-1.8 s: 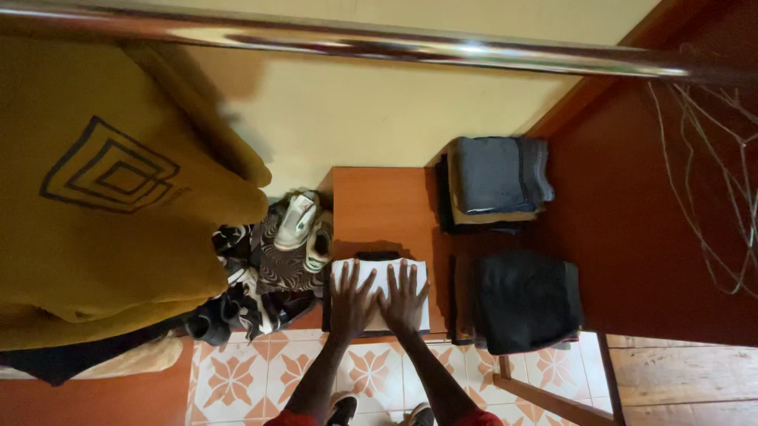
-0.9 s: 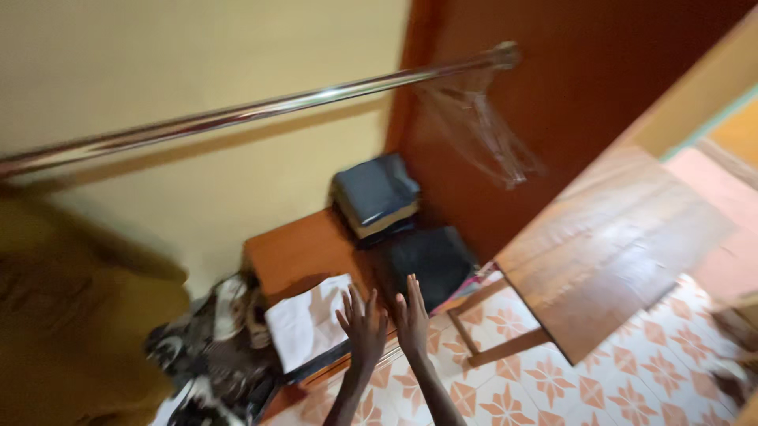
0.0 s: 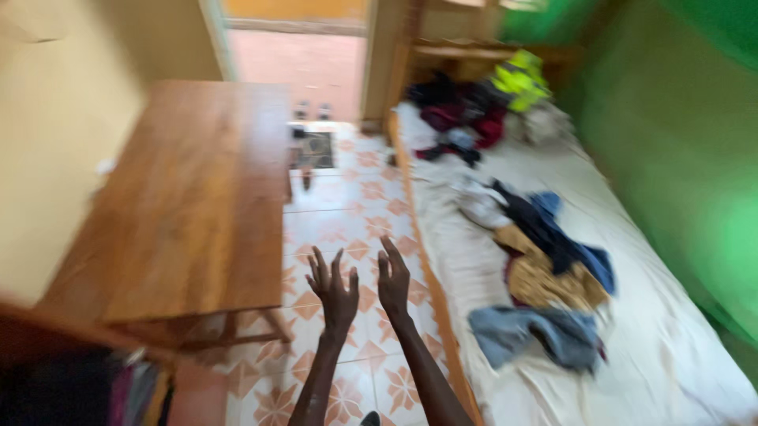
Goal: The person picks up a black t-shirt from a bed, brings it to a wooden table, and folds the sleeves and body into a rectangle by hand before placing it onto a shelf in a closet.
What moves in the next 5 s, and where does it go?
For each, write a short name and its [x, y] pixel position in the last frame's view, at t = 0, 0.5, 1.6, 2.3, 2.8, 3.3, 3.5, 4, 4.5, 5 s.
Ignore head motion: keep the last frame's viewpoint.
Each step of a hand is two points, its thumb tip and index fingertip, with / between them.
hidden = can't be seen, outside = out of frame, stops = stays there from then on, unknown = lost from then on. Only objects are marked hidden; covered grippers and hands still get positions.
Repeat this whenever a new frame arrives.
black t-shirt: [539, 233] [539, 233] [539, 233] [539, 233] [539, 233] [535, 220] [535, 219] [516, 228] [483, 245] [429, 217]
left hand: [355, 270]/[341, 249] [483, 226]/[478, 207] [529, 193]/[532, 180] [536, 194]/[544, 179] [524, 213]/[526, 205] [531, 216]/[529, 211] [539, 224]/[535, 226] [512, 199]/[513, 206] [469, 231]/[467, 224] [431, 215]/[420, 195]
right hand: [381, 253]/[383, 238] [518, 223]/[520, 216] [577, 199]/[583, 200] [570, 206]/[575, 209] [546, 222]/[551, 216] [560, 213]/[550, 213] [553, 209]/[547, 208] [512, 225]/[509, 222] [521, 204]/[517, 202] [436, 197]/[426, 196]

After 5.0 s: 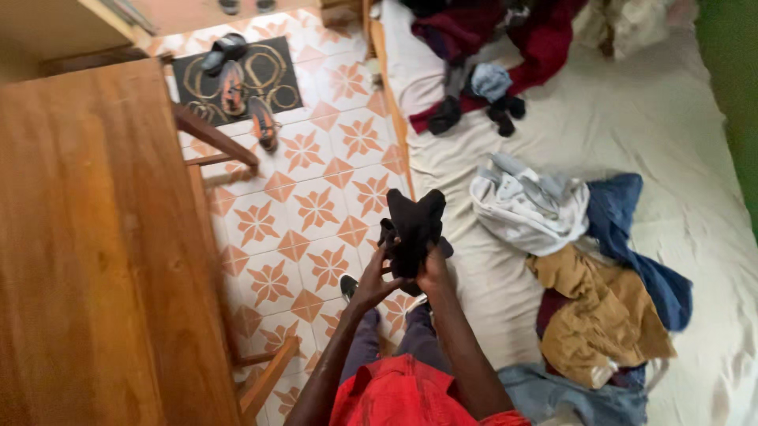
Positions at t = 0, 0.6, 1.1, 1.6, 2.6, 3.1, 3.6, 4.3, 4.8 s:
black t-shirt: [413, 233] [203, 173] [132, 57] [137, 114] [196, 221] [221, 301] [219, 359] [203, 315] [256, 337]
left hand: [411, 280]/[396, 237] [257, 238]/[240, 224] [144, 184]/[141, 177] [173, 230]/[182, 234] [169, 254]/[166, 242] [142, 291]/[112, 312] [144, 303]/[83, 325] [134, 281]/[98, 279] [150, 285]/[130, 282]
right hand: [423, 233]/[407, 227] [297, 143]/[286, 131] [231, 40]/[217, 49] [174, 52]/[153, 69] [184, 107]/[169, 124] [243, 181]/[207, 149] [154, 271]/[126, 268] [158, 247]/[153, 224] [228, 286]/[204, 288]

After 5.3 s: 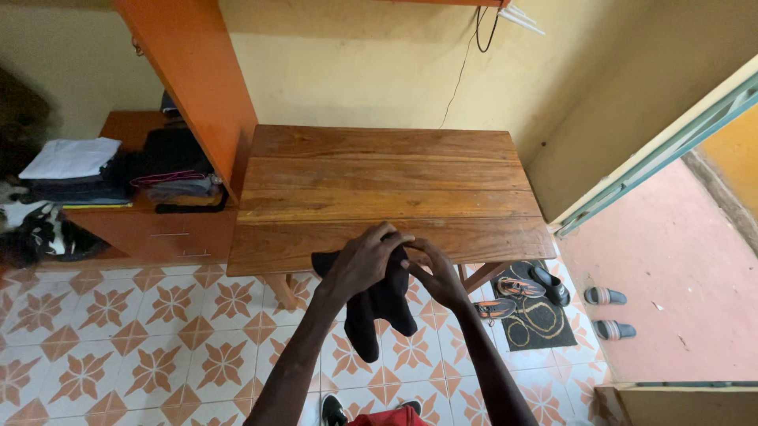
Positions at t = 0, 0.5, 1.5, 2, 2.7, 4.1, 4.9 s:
black t-shirt: [377, 298] [364, 294] [366, 299] [386, 292] [386, 315] [391, 286] [414, 282]
left hand: [390, 252]/[410, 237] [373, 248]/[407, 237] [369, 261]/[366, 230] [393, 268]/[390, 258] [418, 274]/[405, 264] [381, 267]/[372, 240] [335, 284]/[336, 279]
right hand: [405, 265]/[408, 243] [386, 271]/[388, 250] [388, 256]/[397, 264] [405, 241]/[409, 244] [407, 255]/[408, 252] [438, 252]/[447, 245] [475, 249]/[480, 246]

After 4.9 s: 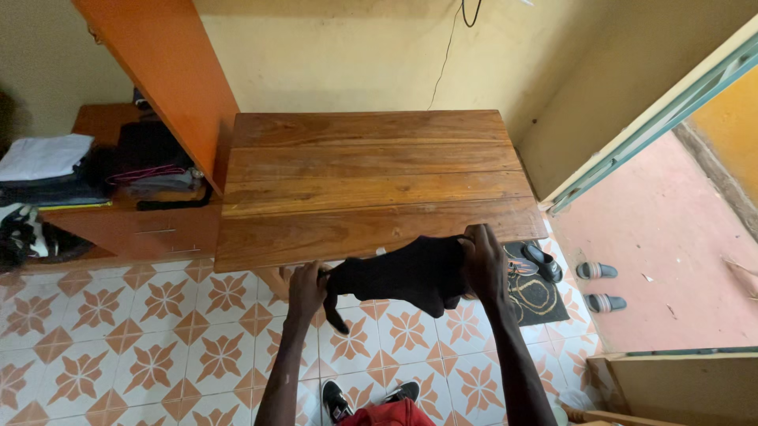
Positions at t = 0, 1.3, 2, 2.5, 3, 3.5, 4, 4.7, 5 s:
black t-shirt: [403, 272] [403, 217] [403, 179] [396, 177] [399, 187] [401, 163] [397, 169] stops
left hand: [324, 276]/[325, 270] [290, 167]/[291, 165] [313, 137]/[315, 132] [313, 142]/[319, 139] [312, 161]/[315, 158] [341, 142]/[337, 126] [366, 175]/[359, 161] [389, 161]/[383, 146] [394, 159]/[384, 141]
right hand: [463, 238]/[469, 235] [501, 177]/[506, 175] [487, 133]/[493, 133] [466, 141]/[474, 145] [468, 145]/[468, 147] [457, 128]/[459, 117] [409, 171]/[411, 158] [402, 168]/[402, 156] [397, 157]/[399, 144]

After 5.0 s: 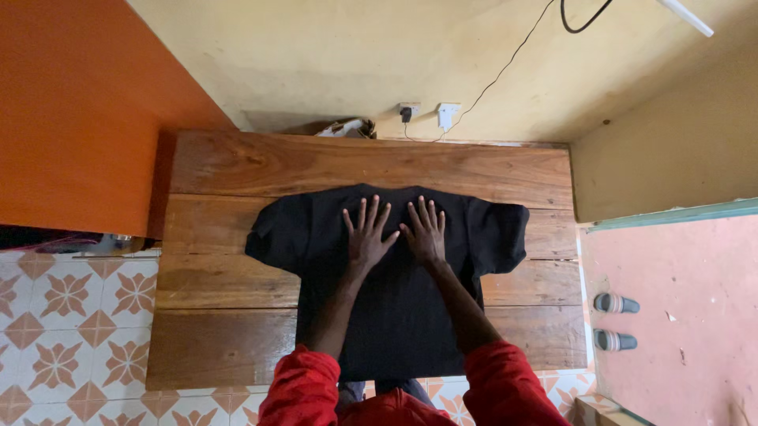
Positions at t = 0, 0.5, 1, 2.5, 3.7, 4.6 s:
black t-shirt: [390, 278] [390, 278] [390, 278] [401, 289] [392, 323] [390, 340]
left hand: [396, 234]/[387, 205] [355, 218]/[345, 194] [332, 216]/[322, 194] [302, 328]/[291, 325] [286, 385]/[278, 384] [272, 422]/[268, 418]
right hand: [402, 226]/[410, 204] [426, 224]/[437, 204] [446, 224]/[456, 203] [480, 325]/[490, 321] [486, 374]/[488, 374] [495, 403]/[501, 402]

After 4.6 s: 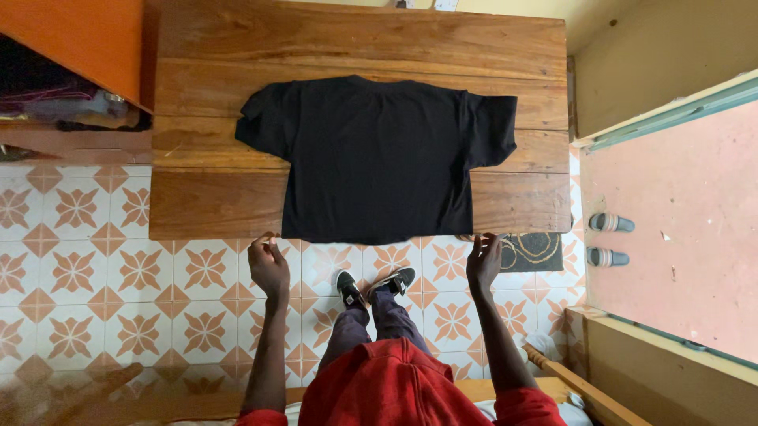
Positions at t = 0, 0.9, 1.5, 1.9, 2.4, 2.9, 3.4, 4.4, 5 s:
black t-shirt: [378, 159] [378, 159] [383, 134] [388, 131] [387, 132] [385, 134] [382, 139] [392, 128] [391, 111]
left hand: [272, 237]/[269, 237] [424, 172]/[422, 146] [463, 122]/[462, 82] [464, 133]/[465, 81] [461, 140]/[462, 82] [460, 143]/[462, 83] [461, 143]/[462, 85] [460, 144]/[460, 83] [458, 145]/[457, 80]
right hand: [478, 235]/[484, 235] [508, 161]/[522, 151] [505, 124]/[520, 123] [531, 107]/[531, 120] [520, 107]/[529, 86] [509, 102]/[523, 84] [510, 96]/[532, 95] [522, 113]/[537, 75] [505, 98]/[529, 57]

